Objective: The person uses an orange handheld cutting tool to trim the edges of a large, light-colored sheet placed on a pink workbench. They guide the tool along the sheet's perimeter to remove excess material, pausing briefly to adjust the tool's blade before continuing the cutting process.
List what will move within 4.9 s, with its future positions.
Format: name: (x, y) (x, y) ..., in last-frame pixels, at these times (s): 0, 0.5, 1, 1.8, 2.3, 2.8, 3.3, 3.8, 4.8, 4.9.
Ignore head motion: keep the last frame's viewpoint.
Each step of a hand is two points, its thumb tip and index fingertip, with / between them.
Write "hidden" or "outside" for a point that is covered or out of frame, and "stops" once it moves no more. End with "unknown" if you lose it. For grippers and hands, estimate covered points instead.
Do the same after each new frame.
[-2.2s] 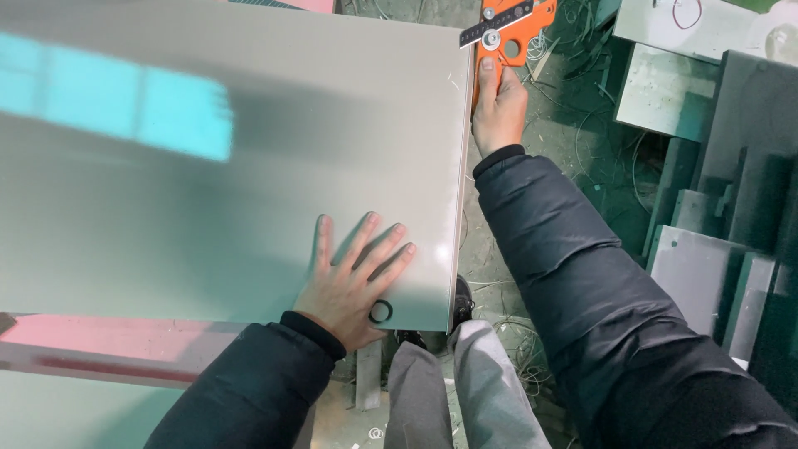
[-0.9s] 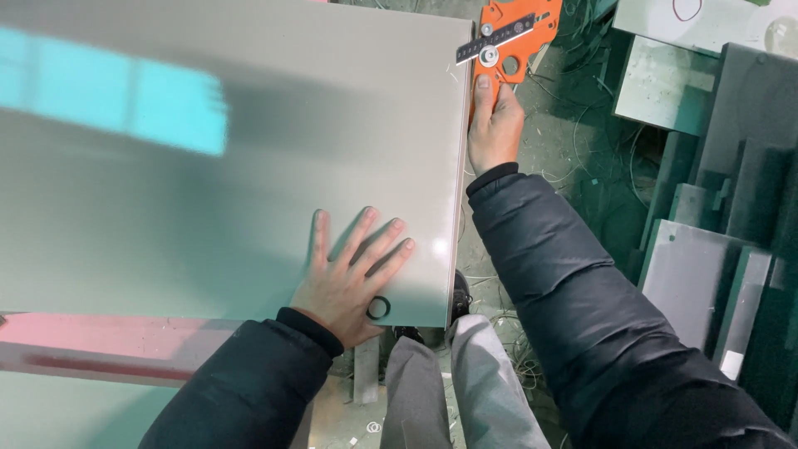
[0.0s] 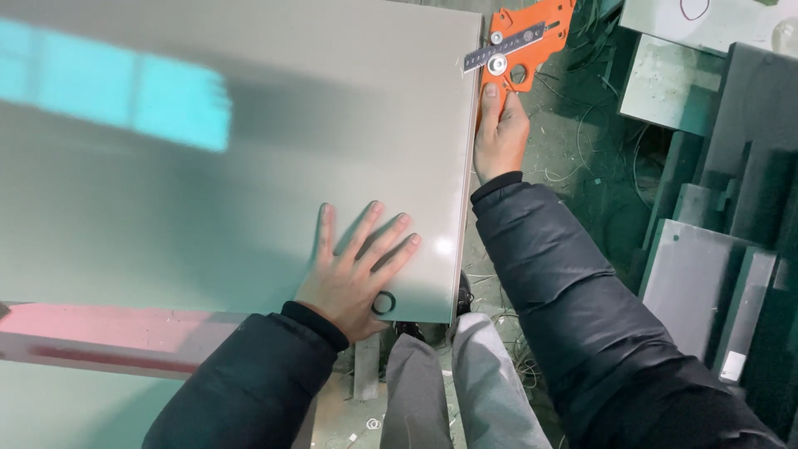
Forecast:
orange edge trimming tool: (515, 54) (514, 70) (512, 83) (505, 130) (520, 59) (502, 100) (504, 131) (498, 200) (501, 155) (499, 171)
left hand: (387, 315)/(422, 237) (387, 314)/(424, 237) (388, 312)/(424, 237) (397, 306)/(424, 237) (409, 325)/(420, 238) (387, 319)/(428, 241) (389, 311)/(420, 235) (389, 307)/(415, 230) (382, 309)/(413, 231) (382, 309)/(413, 231)
right hand: (493, 90)/(488, 116) (494, 105)/(485, 133) (491, 117)/(484, 146) (487, 166)/(486, 194) (503, 94)/(491, 119) (488, 137)/(481, 158) (483, 166)/(474, 184) (478, 233)/(469, 252) (481, 189)/(478, 208) (482, 206)/(479, 225)

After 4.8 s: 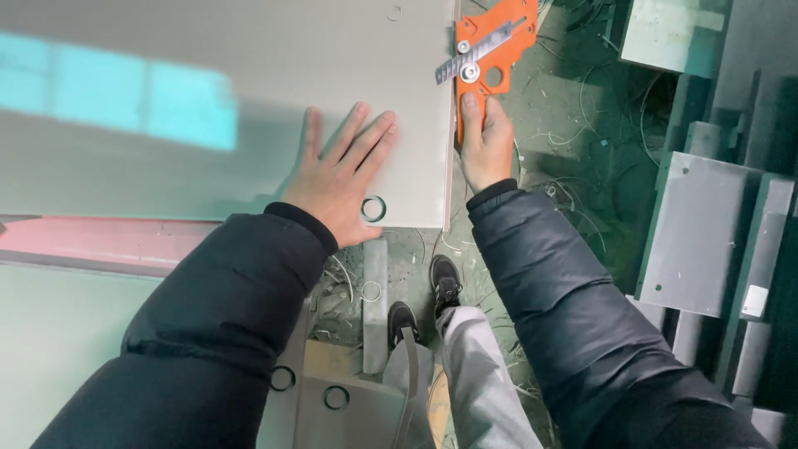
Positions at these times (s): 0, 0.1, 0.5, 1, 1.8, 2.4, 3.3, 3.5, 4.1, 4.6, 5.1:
orange edge trimming tool: (487, 59) (487, 77) (484, 137) (481, 190) (549, 249) (492, 92) (481, 115) (482, 111) (488, 99) (483, 113) (482, 126)
left hand: (373, 228)/(398, 130) (373, 227)/(398, 129) (371, 226)/(397, 128) (379, 231)/(392, 126) (435, 228)/(424, 146) (425, 238)/(405, 186) (376, 223)/(399, 157) stops
right hand: (469, 97)/(468, 123) (471, 116)/(470, 141) (465, 175)/(461, 198) (461, 228)/(460, 251) (531, 273)/(521, 271) (482, 130)/(469, 151) (470, 155)/(462, 177) (470, 151)/(463, 174) (469, 132)/(461, 157) (467, 149)/(461, 173) (464, 160)/(458, 187)

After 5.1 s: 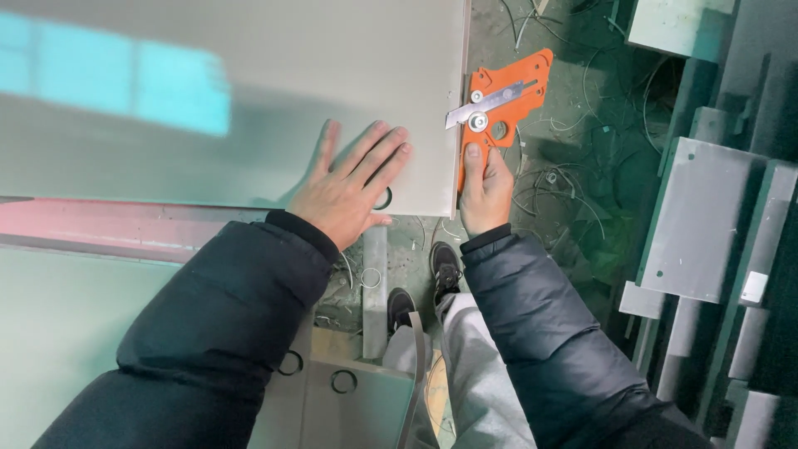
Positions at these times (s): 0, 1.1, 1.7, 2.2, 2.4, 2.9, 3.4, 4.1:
orange edge trimming tool: (495, 111) (572, 253) (563, 195) outside outside outside outside outside
left hand: (386, 216)/(410, 146) (463, 207)/(466, 123) (463, 187)/(457, 126) (460, 176)/(460, 135) (464, 191)/(462, 129) (431, 205)/(459, 127) (419, 206)/(457, 130) (432, 196)/(456, 131)
right hand: (475, 147)/(469, 175) (561, 265)/(548, 282) (557, 210)/(550, 227) (533, 27)/(517, 54) outside outside outside outside

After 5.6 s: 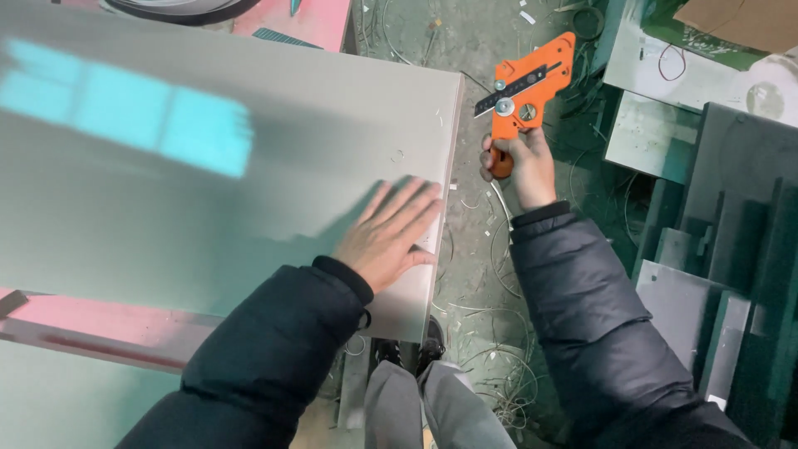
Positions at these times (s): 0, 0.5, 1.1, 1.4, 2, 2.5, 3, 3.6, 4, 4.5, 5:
orange edge trimming tool: (522, 94) (512, 93) (479, 49) (489, 51) (493, 64) (493, 63) (493, 66) (493, 64) (493, 67) stops
left hand: (436, 259)/(440, 202) (433, 133)/(420, 78) (438, 70)/(420, 64) (430, 79)/(421, 65) (431, 79)/(421, 63) (432, 78)/(420, 65) (431, 78)/(418, 69) (430, 76)/(419, 68) (432, 76)/(418, 72) (426, 69)/(418, 72) (426, 69)/(417, 73)
right hand: (496, 137)/(511, 121) (502, 104)/(499, 126) (469, 62)/(474, 79) (478, 69)/(480, 89) (478, 82)/(479, 96) (479, 81)/(482, 101) (477, 86)/(481, 102) (477, 84)/(480, 105) (476, 88)/(480, 98) (475, 89)/(480, 108) (474, 92)/(481, 112)

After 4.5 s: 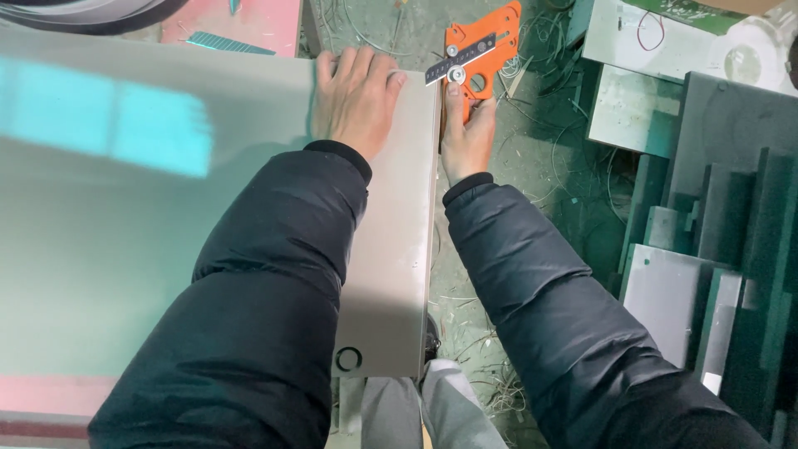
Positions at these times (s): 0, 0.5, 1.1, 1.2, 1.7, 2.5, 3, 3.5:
orange edge trimming tool: (474, 64) (473, 67) (473, 74) (473, 75) (472, 83) (470, 101) (471, 124) (488, 195)
left hand: (398, 70)/(389, 74) (399, 70)/(388, 75) (396, 67)/(384, 76) (396, 67)/(384, 78) (396, 64)/(383, 76) (394, 58)/(382, 73) (396, 56)/(382, 72) (387, 58)/(390, 58)
right hand: (456, 87)/(462, 106) (455, 91)/(463, 112) (453, 98)/(461, 116) (453, 98)/(461, 116) (453, 107)/(461, 126) (451, 126)/(459, 134) (450, 150)/(458, 160) (471, 221)/(482, 203)

